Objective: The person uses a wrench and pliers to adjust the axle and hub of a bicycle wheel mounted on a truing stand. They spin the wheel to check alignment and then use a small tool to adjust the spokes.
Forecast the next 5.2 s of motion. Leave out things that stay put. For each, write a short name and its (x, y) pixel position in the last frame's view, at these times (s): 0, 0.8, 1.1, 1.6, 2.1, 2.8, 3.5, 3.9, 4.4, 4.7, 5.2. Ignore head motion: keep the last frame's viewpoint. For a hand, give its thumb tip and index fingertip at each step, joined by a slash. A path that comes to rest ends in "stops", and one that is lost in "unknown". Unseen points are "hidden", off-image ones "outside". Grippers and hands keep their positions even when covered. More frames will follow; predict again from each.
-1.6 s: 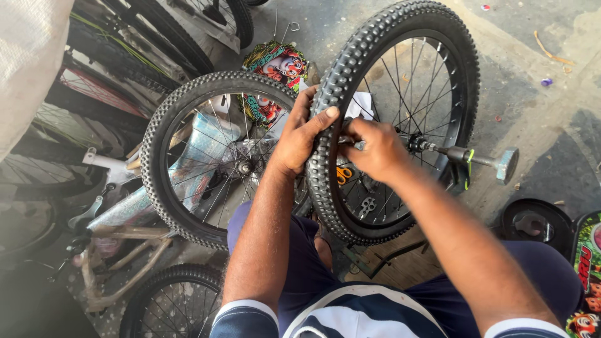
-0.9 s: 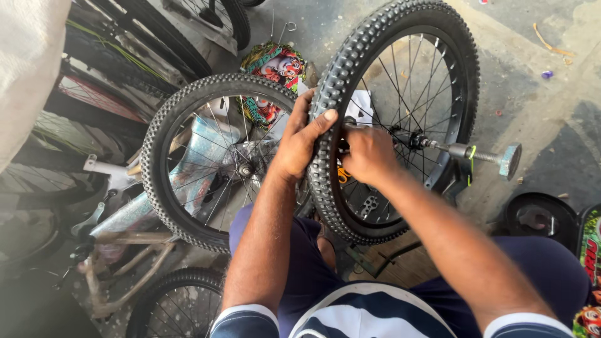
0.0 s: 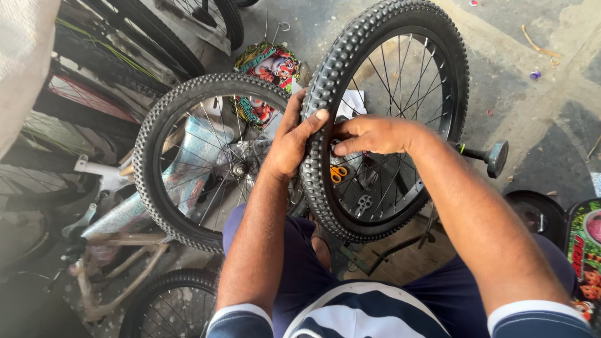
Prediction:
small metal spoke wrench: (338, 134) (338, 131) (338, 131) (338, 130) (338, 126) (332, 120) (336, 127) stops
black bicycle wheel with knobby tire: (386, 122) (384, 124) (383, 124) (383, 123) (379, 129) (371, 129) (376, 128) stops
left hand: (323, 115)/(317, 92) (322, 114)/(318, 91) (321, 114)/(316, 92) (319, 111)/(315, 90) (317, 110)/(316, 90) (308, 115)/(330, 104) (314, 121)/(336, 113) (314, 119)/(336, 114) (317, 118)/(338, 117) (316, 120)/(339, 118) (319, 120)/(343, 121)
right hand: (336, 154)/(328, 140) (339, 144)/(339, 140) (336, 147)/(339, 141) (342, 137)/(343, 128) (332, 128)/(332, 104) (329, 127)/(330, 112) (334, 129)/(335, 115) (339, 121)/(336, 110) (330, 137)/(331, 120) (337, 122)/(332, 117) (339, 139)/(334, 120)

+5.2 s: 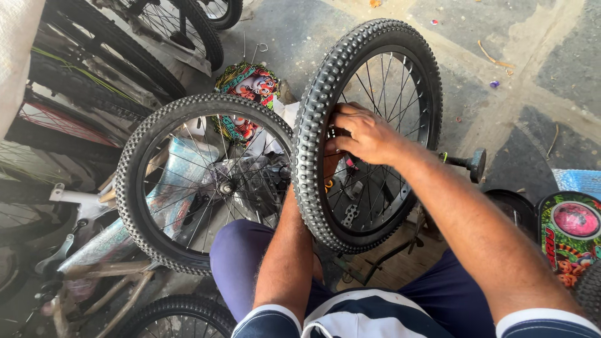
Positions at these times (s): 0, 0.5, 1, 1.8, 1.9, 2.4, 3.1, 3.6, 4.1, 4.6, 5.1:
small metal spoke wrench: (333, 132) (333, 131) (326, 144) (332, 147) (339, 144) (331, 144) (334, 136) (331, 136) (328, 134) (327, 137) (331, 140)
black bicycle wheel with knobby tire: (367, 136) (367, 132) (370, 127) (371, 126) (369, 127) (368, 129) (376, 125) (373, 126) (369, 124) (368, 127) (373, 124)
left hand: (314, 127)/(336, 128) (287, 110)/(310, 108) (311, 111)/(302, 89) (316, 118)/(304, 95) (316, 119)/(304, 97) (318, 122)/(307, 101) (320, 125)/(307, 100) (318, 124)/(307, 102) (314, 124)/(302, 102) (314, 126)/(301, 103) (319, 125)/(309, 102)
right hand: (334, 144)/(329, 125) (323, 131)/(326, 123) (323, 162)/(321, 148) (331, 160)/(334, 148) (334, 153)/(339, 143) (328, 146)/(328, 139) (329, 158)/(328, 145) (327, 151)/(330, 142) (328, 152)/(320, 138) (325, 156)/(329, 150) (329, 156)/(327, 144)

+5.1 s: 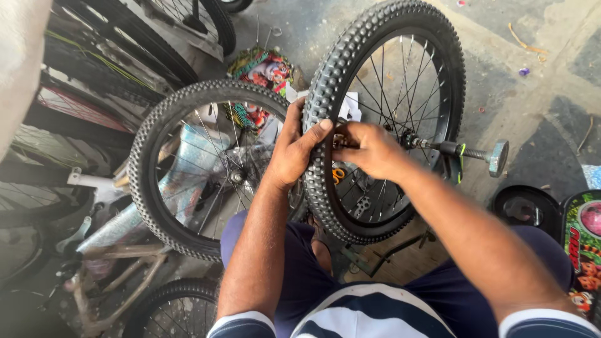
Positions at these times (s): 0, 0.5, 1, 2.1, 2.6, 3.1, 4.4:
right hand: (337, 154)/(336, 142) (340, 154)/(339, 143) (335, 159)/(337, 140) (336, 140)/(337, 126) (333, 139)/(338, 125) (339, 138)/(337, 132) (342, 131)/(332, 125)

